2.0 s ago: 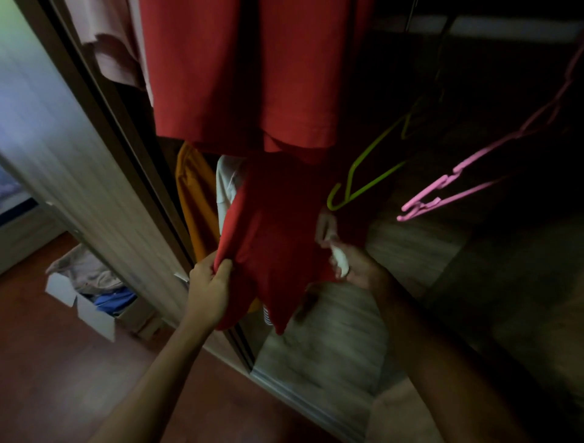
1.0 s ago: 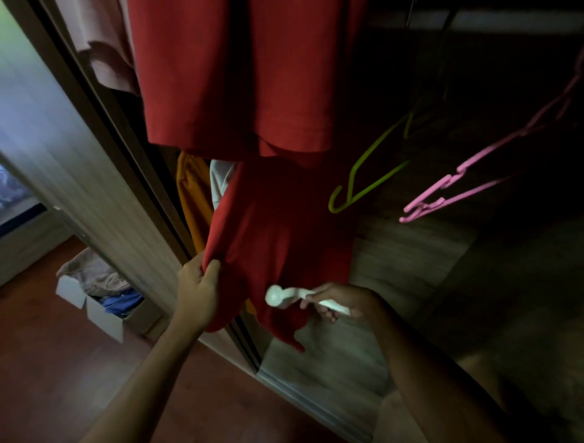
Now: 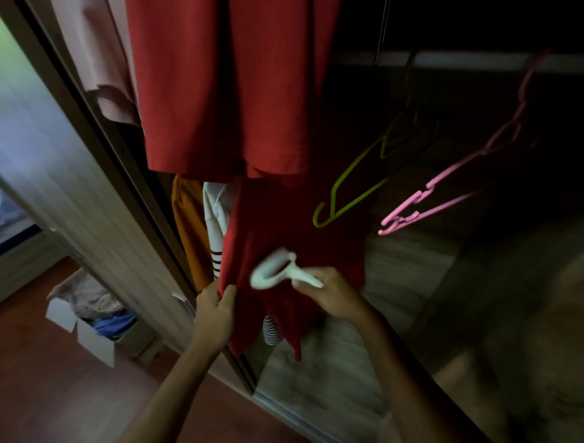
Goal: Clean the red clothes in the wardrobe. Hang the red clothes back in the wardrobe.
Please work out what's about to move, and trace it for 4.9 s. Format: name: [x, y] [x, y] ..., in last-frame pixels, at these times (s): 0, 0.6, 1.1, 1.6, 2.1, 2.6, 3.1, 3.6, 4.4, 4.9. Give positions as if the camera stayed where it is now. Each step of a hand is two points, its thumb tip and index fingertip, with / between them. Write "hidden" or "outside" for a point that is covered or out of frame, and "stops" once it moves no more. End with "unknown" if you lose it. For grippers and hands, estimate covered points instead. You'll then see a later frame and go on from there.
white lint roller: [281, 270] [276, 290] [306, 232] [322, 228] [321, 216] [303, 249] [291, 273] [282, 323] outside hidden
plain red garment: [283, 245] [282, 248] [280, 267] [279, 266] [275, 262] [270, 265] [277, 256] [286, 253] [318, 289] [318, 289]
left hand: [233, 284]/[232, 302] [233, 292]/[229, 308] [233, 295]/[228, 315] [236, 297]/[233, 315] [233, 297]/[232, 316] [238, 299]/[233, 315] [233, 299]/[228, 319] [243, 300]/[236, 318] outside unknown
right hand: [294, 281]/[291, 279] [296, 293]/[294, 293] [321, 244]/[324, 252] [335, 246]/[332, 247] [325, 238]/[323, 243] [308, 268]/[307, 273] [304, 290]/[302, 295] [289, 337]/[287, 338] outside unknown

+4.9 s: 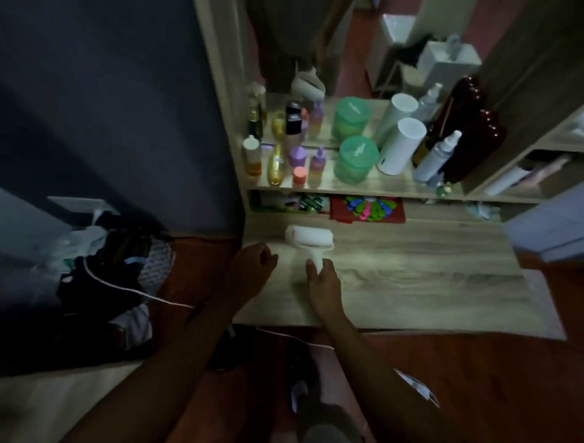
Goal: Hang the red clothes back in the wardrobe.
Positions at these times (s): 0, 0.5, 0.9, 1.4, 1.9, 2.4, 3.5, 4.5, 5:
white lint roller: [311, 242] [322, 231] [321, 232] [323, 224] hidden hidden hidden hidden hidden
left hand: [274, 257]/[265, 265] [296, 246]/[285, 235] [295, 254]/[286, 235] [283, 247]/[269, 228] unknown
right hand: [312, 261]/[312, 268] [318, 245]/[326, 245] [315, 253]/[323, 249] [311, 238]/[318, 227] outside unknown

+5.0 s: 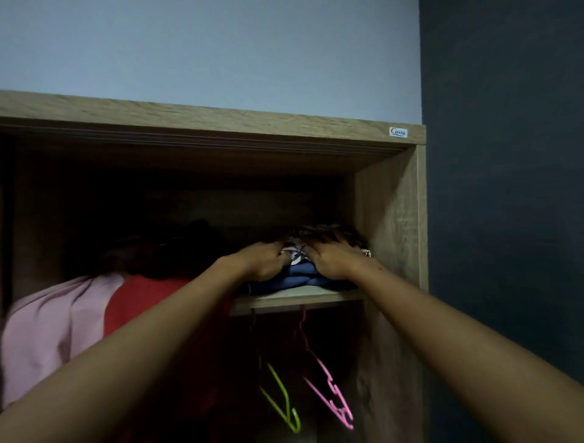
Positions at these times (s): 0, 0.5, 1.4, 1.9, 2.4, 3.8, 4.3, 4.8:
red polo shirt with white trim: [160, 306] [165, 348] [172, 393] [165, 400] [160, 408] outside outside outside
green plastic hanger: [279, 396] [279, 396] [279, 396] [279, 396] [279, 396] hidden hidden [265, 399]
left hand: [289, 253]/[285, 243] [192, 275]/[154, 258] [172, 332]/[158, 333] [128, 277]/[136, 255] [144, 304]/[160, 291] [164, 324]/[157, 301] [125, 428]/outside [177, 429]/outside
right hand: [300, 246]/[298, 230] [254, 242]/[261, 233] [181, 276]/[198, 264] [216, 297]/[208, 289] [198, 336]/[194, 327] [191, 283]/[198, 286] [269, 390]/[278, 406] [269, 401]/[277, 424]

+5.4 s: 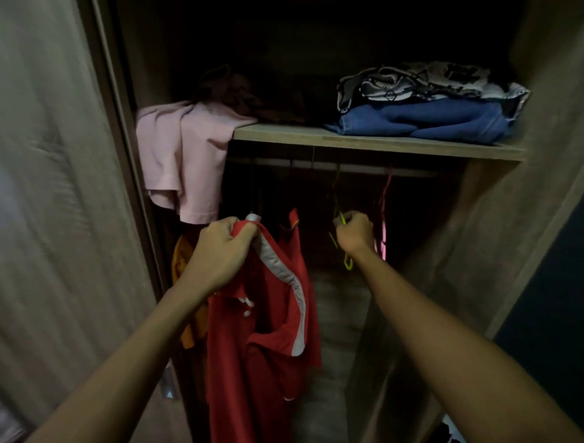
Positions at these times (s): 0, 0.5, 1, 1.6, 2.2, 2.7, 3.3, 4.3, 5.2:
plain red garment: [295, 228] [295, 228] [295, 228] hidden hidden hidden hidden hidden [277, 312]
red polo shirt with white trim: [260, 333] [236, 385] outside outside outside outside outside outside outside
green plastic hanger: [341, 233] [328, 261] [321, 369] hidden [192, 254] [103, 375] [13, 387] [144, 259] [328, 282]
left hand: [250, 219]/[238, 241] [248, 246]/[232, 270] [197, 257]/[181, 294] [179, 235]/[175, 250] [2, 205]/[35, 165] [51, 204]/outside [30, 162]/outside [115, 210]/[113, 219] [265, 254]/[248, 265]
right hand: [338, 223]/[336, 223] [333, 285]/[339, 289] [348, 360]/[360, 337] unknown

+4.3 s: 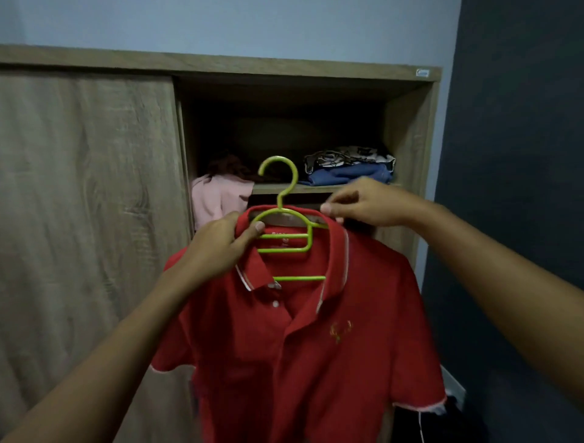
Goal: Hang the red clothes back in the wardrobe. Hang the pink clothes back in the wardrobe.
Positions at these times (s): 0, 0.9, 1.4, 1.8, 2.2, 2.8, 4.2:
plain red garment: hidden [290, 304] [289, 308] [281, 308] [281, 308] [277, 297] [277, 297]
red polo shirt with white trim: [301, 333] [389, 334] [336, 303] [318, 294] [318, 296] [301, 274] [301, 274]
green plastic hanger: [285, 233] [332, 253] [313, 225] [305, 213] [303, 214] [310, 204] hidden
pink polo shirt: [219, 196] [219, 196] [219, 196] [219, 196] [219, 196] [235, 213] [283, 204]
left hand: [261, 222]/[244, 231] [293, 251]/[284, 260] [295, 241]/[285, 252] [285, 254]/[272, 251] [288, 244]/[278, 245] [241, 180]/[221, 175] [245, 192]/[243, 178]
right hand: [321, 206]/[328, 221] [356, 239]/[361, 251] [324, 235]/[325, 252] [311, 231]/[311, 243] [304, 236]/[310, 240] [273, 172]/[286, 185] [297, 178]/[285, 169]

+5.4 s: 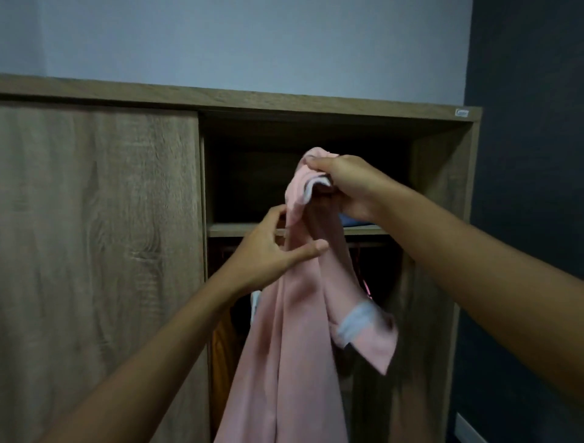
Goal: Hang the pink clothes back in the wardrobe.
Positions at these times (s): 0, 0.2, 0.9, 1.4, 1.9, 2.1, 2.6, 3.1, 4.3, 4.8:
pink polo shirt: [301, 311] [307, 325] [267, 329] [299, 381] [338, 395] [330, 393] [329, 399] [316, 379] [329, 385] [324, 347]
left hand: [324, 241]/[300, 211] [287, 226]/[294, 218] [253, 201]/[266, 196] [266, 289]/[263, 283] [298, 304]/[297, 312] [283, 288]/[296, 299] [304, 293]/[307, 298] [286, 242]/[278, 257] [316, 288]/[325, 292] [340, 262]/[341, 273]
right hand: [307, 165]/[300, 169] [293, 179]/[286, 190] [294, 363]/[308, 324] [320, 283]/[330, 300] [308, 278]/[315, 284] [321, 303]/[316, 293] [314, 292]/[310, 277] [345, 304]/[336, 285] [385, 299]/[393, 311] [370, 287]/[375, 289]

